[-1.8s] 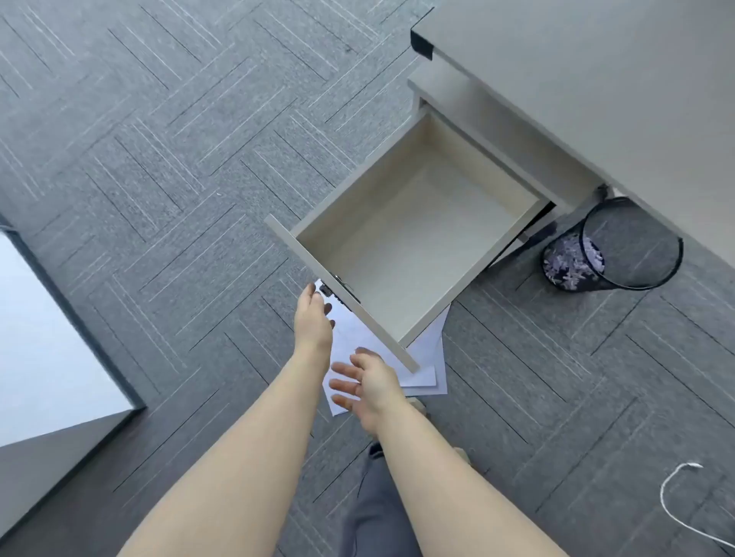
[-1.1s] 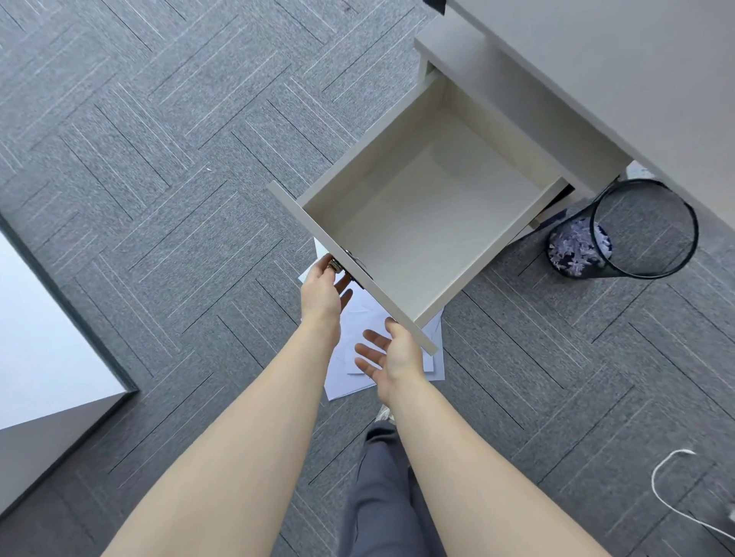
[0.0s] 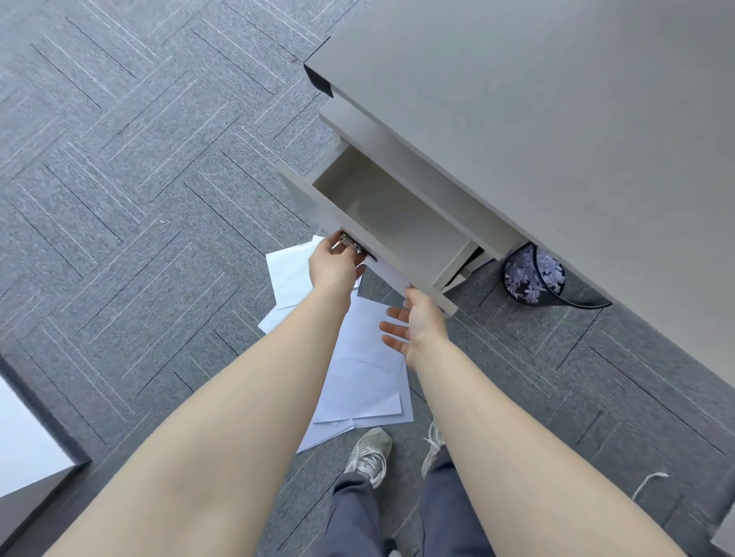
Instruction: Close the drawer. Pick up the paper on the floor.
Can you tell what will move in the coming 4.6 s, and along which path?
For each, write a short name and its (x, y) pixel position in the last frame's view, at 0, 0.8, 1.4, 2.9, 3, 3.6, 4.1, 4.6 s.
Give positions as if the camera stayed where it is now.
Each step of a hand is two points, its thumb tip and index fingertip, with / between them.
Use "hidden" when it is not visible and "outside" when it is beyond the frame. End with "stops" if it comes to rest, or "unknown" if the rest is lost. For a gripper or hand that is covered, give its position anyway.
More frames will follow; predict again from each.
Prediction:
gray wooden drawer: (377, 230) (397, 207) (399, 208) (407, 203) (407, 203) (407, 203) hidden hidden
left hand: (350, 251)/(343, 234) (399, 216)/(383, 190) (387, 201)/(387, 193) (353, 239)/(350, 234) (328, 268)/(334, 265) (293, 384)/(293, 384) (317, 383)/(300, 383) (321, 379)/(316, 384)
right hand: (406, 292)/(399, 299) (451, 245)/(445, 256) (450, 249)/(443, 256) (421, 256)/(414, 260) (396, 263)/(390, 268) (346, 337)/(350, 329) (363, 325)/(365, 298) (363, 319)/(365, 306)

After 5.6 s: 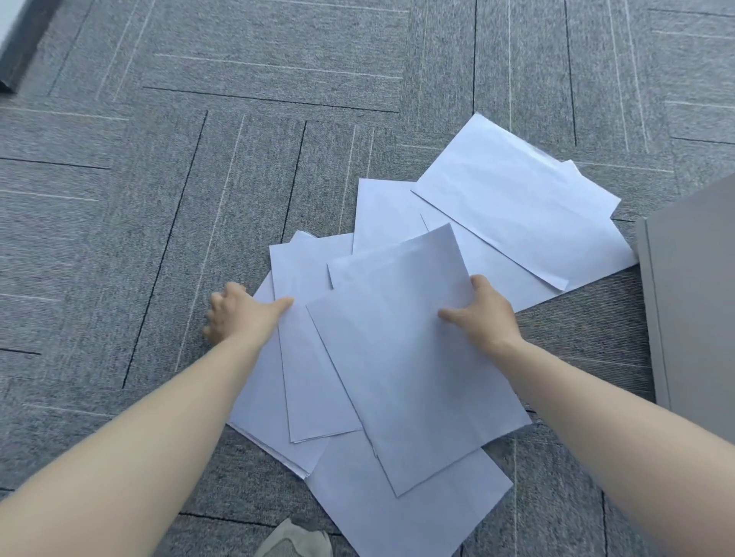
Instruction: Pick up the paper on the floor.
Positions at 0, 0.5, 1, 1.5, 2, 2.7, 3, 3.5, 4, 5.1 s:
stack of white paper: (287, 368) (349, 361) (344, 358) (328, 355) (331, 346) (346, 341) (334, 344) (368, 337) (374, 335) (274, 342)
white paper sheets: (517, 201) (517, 201) (517, 201) (517, 193) (492, 249) (504, 264) (402, 349) (368, 309) (374, 311) hidden
white paper sheet: (396, 224) (396, 224) (396, 224) (396, 224) (396, 224) (396, 224) (396, 224) (396, 224) (412, 234) (258, 228)
left hand: (289, 300)/(241, 296) (339, 305)/(324, 297) (306, 317)/(299, 306) (287, 312)/(281, 302) (287, 312)/(281, 302) (287, 308)/(288, 305) (300, 288)/(318, 299) (323, 321)/(315, 308) (327, 313)/(324, 301) (229, 329)/(224, 314)
right hand: (447, 309)/(456, 293) (423, 315)/(427, 314) (486, 268)/(493, 233) (528, 254)/(517, 229) (551, 310)/(527, 278) (462, 276)/(456, 262) (358, 302)/(355, 288) (440, 264)/(460, 251) (461, 273)/(460, 272) (409, 404)/(432, 377)

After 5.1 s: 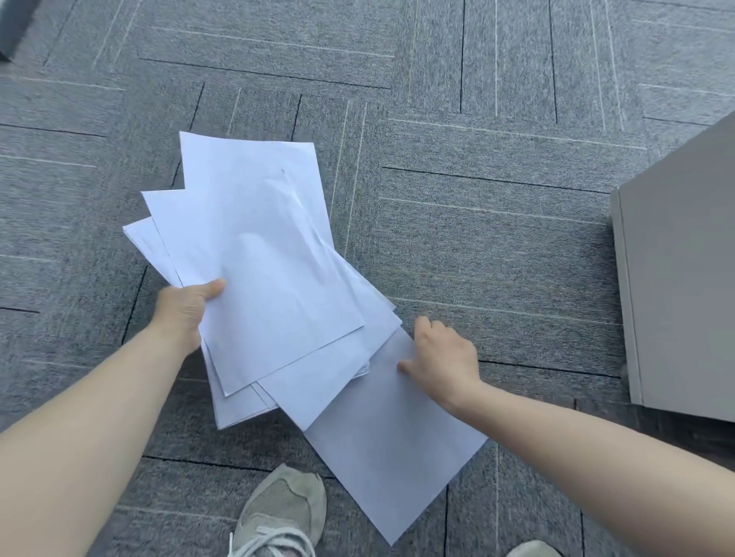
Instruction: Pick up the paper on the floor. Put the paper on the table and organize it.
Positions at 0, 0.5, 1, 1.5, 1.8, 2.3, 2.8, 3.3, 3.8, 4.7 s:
stack of white paper: (270, 299) (273, 302) (318, 302) (351, 306) (359, 296) (396, 229) outside hidden hidden hidden
white paper sheet: (390, 436) (421, 368) (445, 182) (361, 279) (358, 291) hidden hidden hidden hidden hidden
left hand: (226, 286)/(221, 274) (231, 290)/(227, 282) (271, 286)/(268, 275) (289, 259)/(299, 267) (316, 287)/(311, 279) (353, 219)/(351, 206) outside unknown
right hand: (399, 358)/(420, 333) (445, 320)/(445, 317) (498, 147)/(493, 172) (411, 245)/(405, 262) (407, 262)/(411, 261) (462, 209)/(458, 199) outside unknown

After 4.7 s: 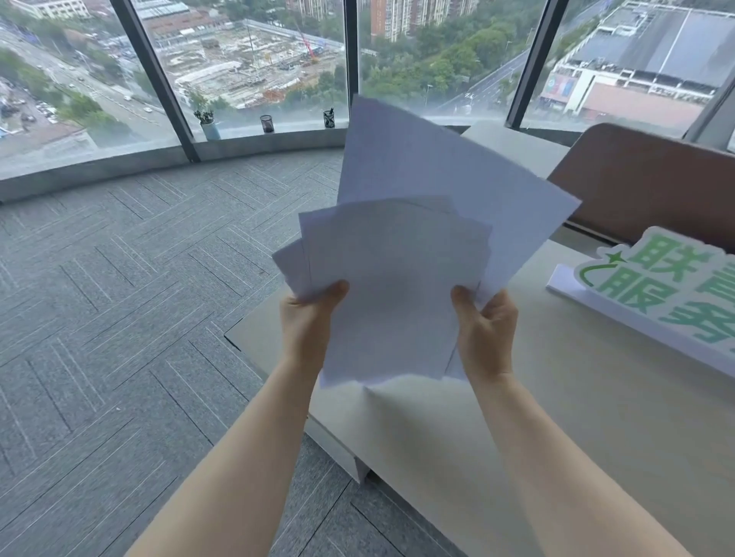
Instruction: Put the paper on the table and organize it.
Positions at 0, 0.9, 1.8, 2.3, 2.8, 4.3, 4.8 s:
stack of white paper: (400, 276) (418, 299) (432, 289) (456, 309) (451, 329) (449, 333) (452, 335)
left hand: (348, 287)/(341, 280) (379, 307)/(368, 290) (370, 288)/(360, 288) (370, 305)/(360, 291) (381, 322)/(382, 305) (385, 319)/(380, 305) (386, 335)/(386, 326)
right hand: (455, 293)/(456, 300) (484, 273)/(529, 225) (488, 246)/(499, 256) (554, 284)/(557, 276) (519, 344)/(526, 321) (515, 341)/(524, 326) (516, 359)/(514, 352)

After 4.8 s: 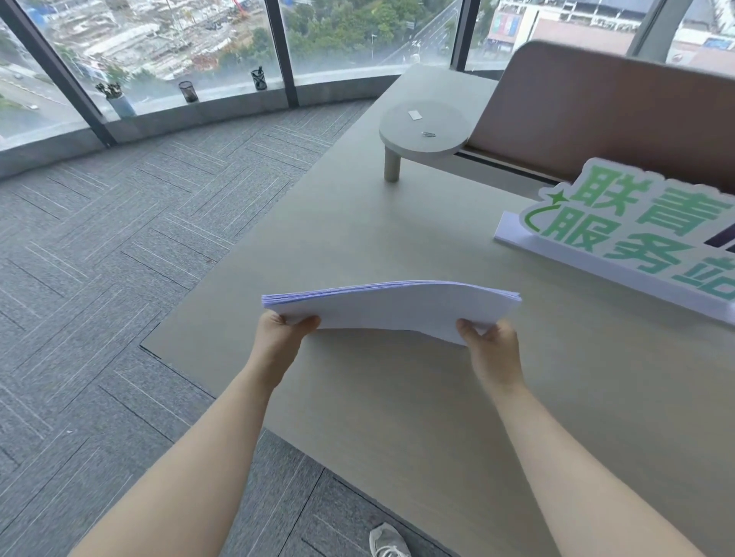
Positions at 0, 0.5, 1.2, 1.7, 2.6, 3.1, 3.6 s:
stack of white paper: (390, 308) (392, 302) (382, 261) (361, 238) (346, 232) stops
left hand: (318, 320)/(317, 309) (323, 329)/(324, 329) (312, 304)/(316, 298) (291, 262)/(290, 262) (282, 235)/(283, 234) (282, 239)/(278, 233) (278, 235)/(271, 236)
right hand: (461, 323)/(457, 317) (462, 332)/(457, 336) (452, 313)/(445, 311) (417, 290)/(417, 298) (393, 275)/(393, 280) (397, 278)/(407, 290) (401, 270)/(403, 299)

